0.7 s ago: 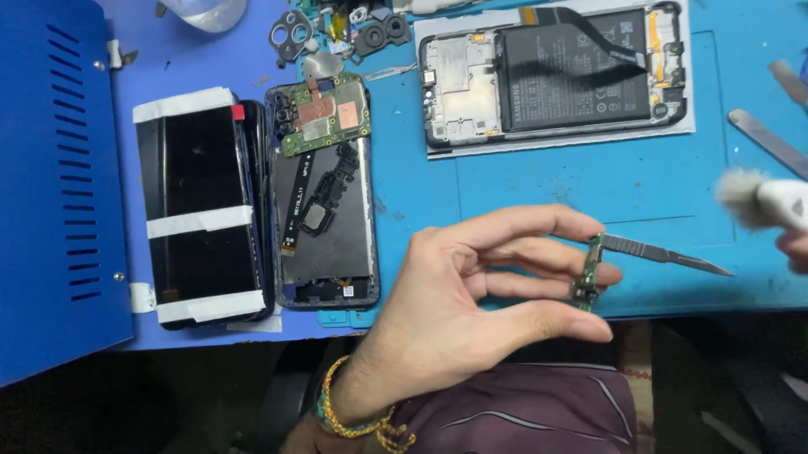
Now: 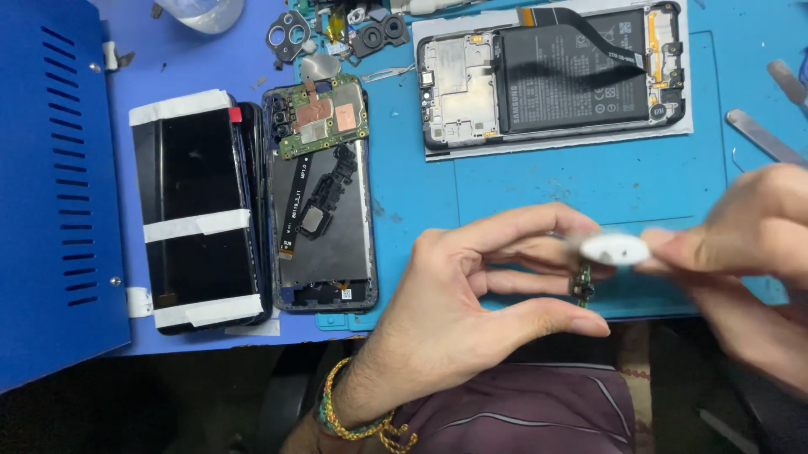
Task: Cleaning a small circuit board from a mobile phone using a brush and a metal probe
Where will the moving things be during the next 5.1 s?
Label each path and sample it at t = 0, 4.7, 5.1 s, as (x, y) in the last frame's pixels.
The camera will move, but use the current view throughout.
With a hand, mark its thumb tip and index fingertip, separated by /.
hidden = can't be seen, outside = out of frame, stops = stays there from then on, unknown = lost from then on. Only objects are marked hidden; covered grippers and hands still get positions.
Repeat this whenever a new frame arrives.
small green circuit board: (582, 279) hidden (562, 242)
white toothbrush-style brush: (615, 248) hidden (746, 287)
left hand: (600, 328)/(594, 236) (503, 249)/(521, 163) (557, 292)/(571, 196)

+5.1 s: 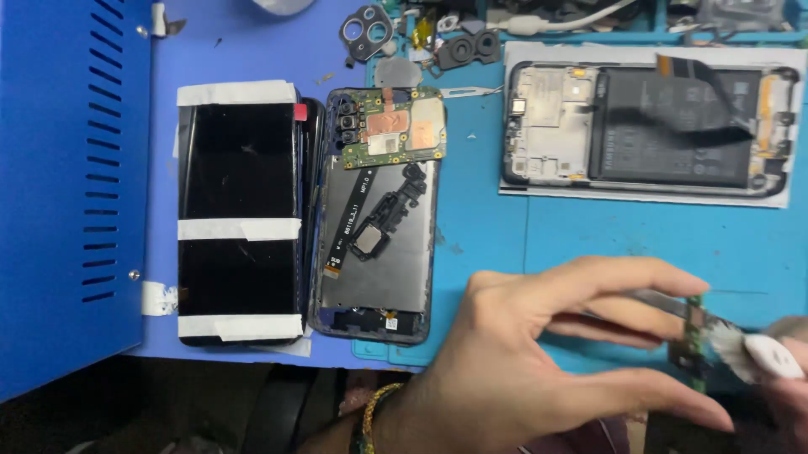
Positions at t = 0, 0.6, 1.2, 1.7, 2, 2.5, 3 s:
small green circuit board: (693, 343) (708, 346) (655, 352) (622, 356) (636, 384) (637, 448) (637, 448)
white toothbrush-style brush: (761, 354) (740, 287) outside (797, 300) outside hidden hidden
left hand: (701, 413)/(701, 287) (739, 427)/(710, 302) (670, 405)/(682, 332) (642, 404)/(652, 339) (668, 428)/(666, 373) outside unknown
right hand: (779, 362)/(730, 348) (769, 299)/(789, 300) (761, 365)/(778, 336) (797, 325)/outside outside (804, 338)/(762, 325) (698, 307)/(693, 281)

